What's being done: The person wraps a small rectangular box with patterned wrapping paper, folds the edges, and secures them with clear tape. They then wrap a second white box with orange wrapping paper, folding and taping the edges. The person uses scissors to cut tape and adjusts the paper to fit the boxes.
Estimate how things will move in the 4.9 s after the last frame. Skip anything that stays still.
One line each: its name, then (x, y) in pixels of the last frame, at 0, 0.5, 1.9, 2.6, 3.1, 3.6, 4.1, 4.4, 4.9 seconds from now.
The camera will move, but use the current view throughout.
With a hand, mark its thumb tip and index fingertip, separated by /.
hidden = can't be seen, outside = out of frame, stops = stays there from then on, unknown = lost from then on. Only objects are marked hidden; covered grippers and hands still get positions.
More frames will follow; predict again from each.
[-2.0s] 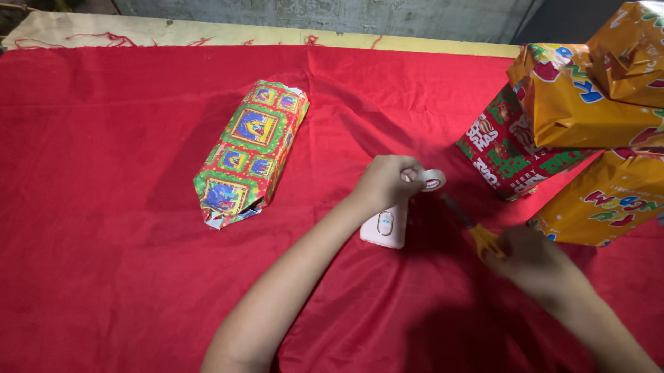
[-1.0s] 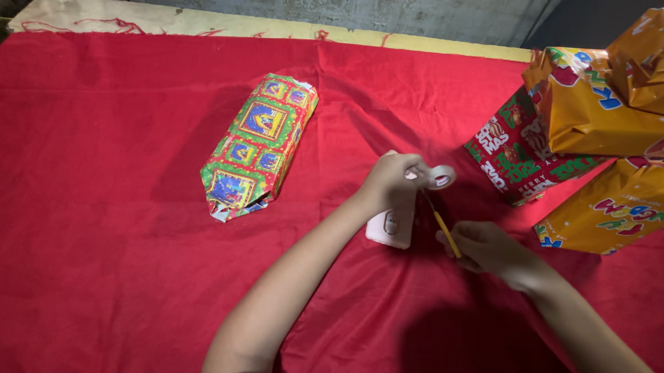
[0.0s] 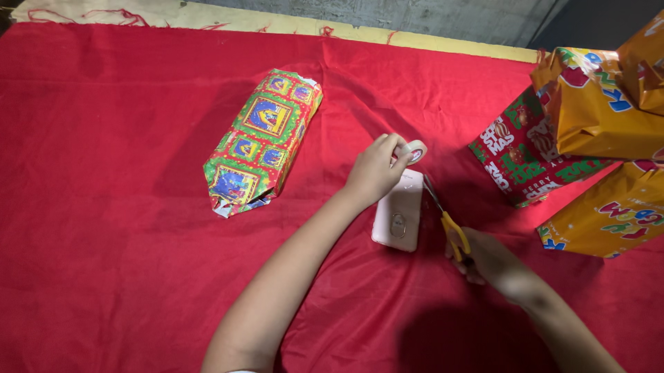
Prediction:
roll of clear tape: (414, 152) (402, 150) hidden hidden hidden (387, 155) stops
yellow-handled scissors: (448, 222) (461, 223) (465, 204) (481, 209) (466, 215) (470, 220) (454, 228) (436, 237) (436, 237)
piece of clear tape: hidden hidden (452, 155) (453, 153) (454, 152) (384, 167) (309, 183) (265, 195) (262, 197)
left hand: (411, 154)/(402, 150) (402, 156)/(393, 149) (450, 146)/(447, 153) (435, 139)/(434, 123) (456, 144)/(454, 139) (378, 188)/(381, 182) (300, 192)/(298, 187) (252, 200)/(254, 193) (249, 204)/(252, 199)
right hand: (460, 234)/(453, 254) (467, 245)/(474, 240) (475, 227)/(468, 236) (482, 216)/(485, 221) (477, 230)/(474, 229) (493, 232)/(486, 232) (331, 203)/(317, 180) (287, 200)/(282, 191) (280, 213)/(270, 195)

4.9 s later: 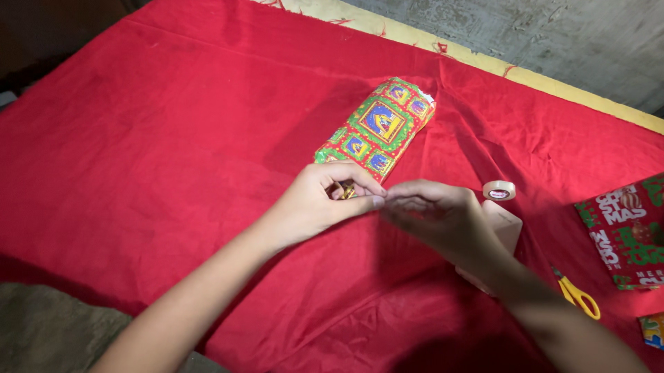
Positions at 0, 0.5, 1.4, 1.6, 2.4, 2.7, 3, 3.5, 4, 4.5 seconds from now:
box in red and green patterned paper: (373, 135) (373, 135) (373, 135) (373, 135) (376, 139) (376, 138) (381, 142) stops
piece of clear tape: (385, 199) (395, 197) (408, 208) (403, 201) (400, 187) (385, 189) (383, 190) hidden hidden hidden
left hand: (378, 203)/(378, 199) (377, 195)/(380, 190) (384, 221)/(396, 207) (385, 218)/(388, 202) (300, 196)/(320, 172) (312, 189)/(321, 174) (336, 194)/(340, 184) (364, 202)/(355, 190) (370, 201)/(366, 196) (368, 200)/(365, 195)
right hand: (393, 218)/(387, 198) (408, 211)/(408, 203) (423, 214)/(421, 208) (420, 209)/(420, 201) (408, 187)/(412, 177) (397, 195)/(402, 186) (393, 195)/(398, 187) (383, 213)/(387, 202) (382, 200)/(387, 194) (383, 193)/(395, 159)

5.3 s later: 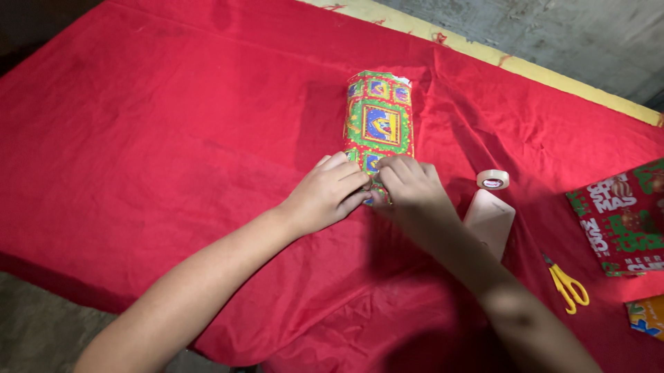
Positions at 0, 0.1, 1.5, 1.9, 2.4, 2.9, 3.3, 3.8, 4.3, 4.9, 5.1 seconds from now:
box in red and green patterned paper: (379, 136) (377, 136) (412, 139) (418, 148) (422, 154) (428, 151) (422, 152) (427, 146) (424, 148) (406, 191) (405, 193)
left hand: (369, 198)/(367, 183) (370, 199)/(366, 183) (375, 176)/(359, 110) (402, 173)/(402, 129) (424, 166)/(408, 142) (426, 150)/(412, 98) (406, 161)/(416, 135) (401, 160)/(407, 150) (413, 159)/(401, 153) (410, 160)/(405, 138) (402, 163)/(405, 150)
right hand: (371, 202)/(379, 180) (371, 202)/(379, 178) (443, 166)/(486, 110) (447, 164)/(463, 118) (474, 142)/(462, 139) (471, 141)/(508, 104) (456, 170)/(464, 143) (455, 165)/(458, 143) (455, 156)/(457, 152) (461, 158)/(475, 146) (457, 157)/(481, 143)

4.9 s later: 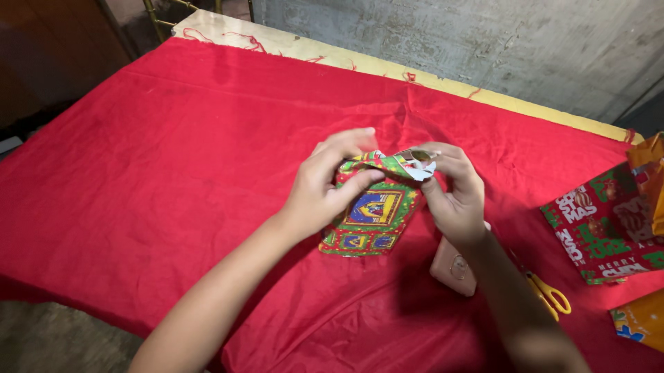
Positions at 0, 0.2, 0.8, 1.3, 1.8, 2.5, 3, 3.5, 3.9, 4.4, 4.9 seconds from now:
box in red and green patterned paper: (376, 203) (375, 205) (379, 206) (393, 195) (373, 165) (368, 162) (371, 166) (377, 165) (379, 167) (378, 165) (371, 168)
pink phone with ring holder: (453, 265) (453, 265) (453, 265) (453, 265) (453, 265) (453, 265) (453, 265) (453, 265) (453, 265) (469, 250) (458, 263)
left hand: (374, 175)/(367, 158) (370, 179)/(369, 167) (372, 171)/(347, 187) (383, 193)/(366, 172) (369, 185)/(369, 167) (368, 202)/(369, 192) (373, 210)/(376, 201) (374, 208)/(373, 199) (370, 212)/(376, 198) (368, 210)/(377, 195) (367, 207)/(371, 199)
right hand: (420, 172)/(428, 160) (418, 171)/(433, 158) (413, 175)/(413, 181) (421, 194)/(453, 172) (384, 199)/(393, 159) (380, 206)/(377, 197) (395, 190)/(391, 169) (502, 262)/(493, 247) (503, 285)/(495, 270) (503, 272)/(475, 258) (417, 198)/(418, 190)

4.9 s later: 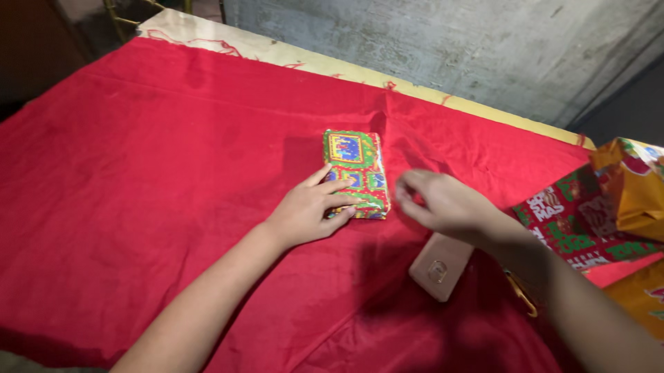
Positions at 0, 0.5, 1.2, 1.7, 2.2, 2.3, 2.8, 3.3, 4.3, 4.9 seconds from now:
box in red and green patterned paper: (355, 173) (339, 167) (342, 163) (343, 167) (349, 170) (348, 170) (362, 171) (378, 182) outside outside
pink phone with ring holder: (440, 264) (440, 264) (440, 264) (440, 264) (440, 264) (440, 264) (440, 264) (440, 264) (440, 264) (462, 263)
left hand: (352, 213)/(355, 204) (356, 211)/(351, 203) (354, 208)/(353, 201) (356, 207)/(353, 201) (358, 210)/(350, 204) (356, 209)/(351, 202) (351, 207)/(347, 198) (337, 204)/(328, 164) (437, 318)/(460, 267) (467, 302)/(497, 241)
right hand: (401, 203)/(402, 195) (372, 197)/(375, 192) (366, 200)/(367, 196) (364, 203)/(361, 200) (393, 218)/(363, 199) (392, 211)/(366, 196) (414, 202)/(390, 174) (441, 249)/(432, 233) outside outside/(632, 341)

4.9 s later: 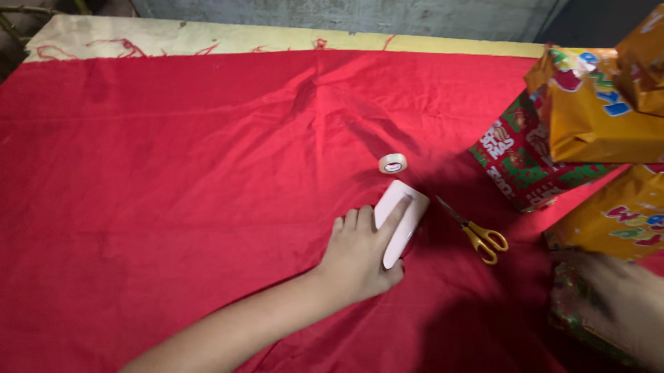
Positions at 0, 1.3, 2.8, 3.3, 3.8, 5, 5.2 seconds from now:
box in red and green patterned paper: (591, 311) (516, 306) stops
roll of clear tape: (392, 164) (369, 210) (401, 169) (399, 184) (393, 188) (377, 188) (377, 188)
pink phone with ring holder: (399, 221) (354, 234) (357, 241) stops
white box: hidden hidden outside outside outside (246, 195) (232, 196)
orange wrapping paper with white back: hidden hidden hidden outside outside (191, 140) (186, 139)
left hand: (392, 267)/(404, 199) (343, 245)/(336, 220) (239, 287)/(219, 252) outside outside (167, 166)/(169, 162) (167, 172)/(163, 162)
right hand: (561, 293)/(561, 255) (363, 218)/(351, 225) (404, 182)/(406, 171) (407, 196)/(401, 186) (393, 212)/(387, 193) (252, 252)/(243, 178) (245, 238)/(235, 169)

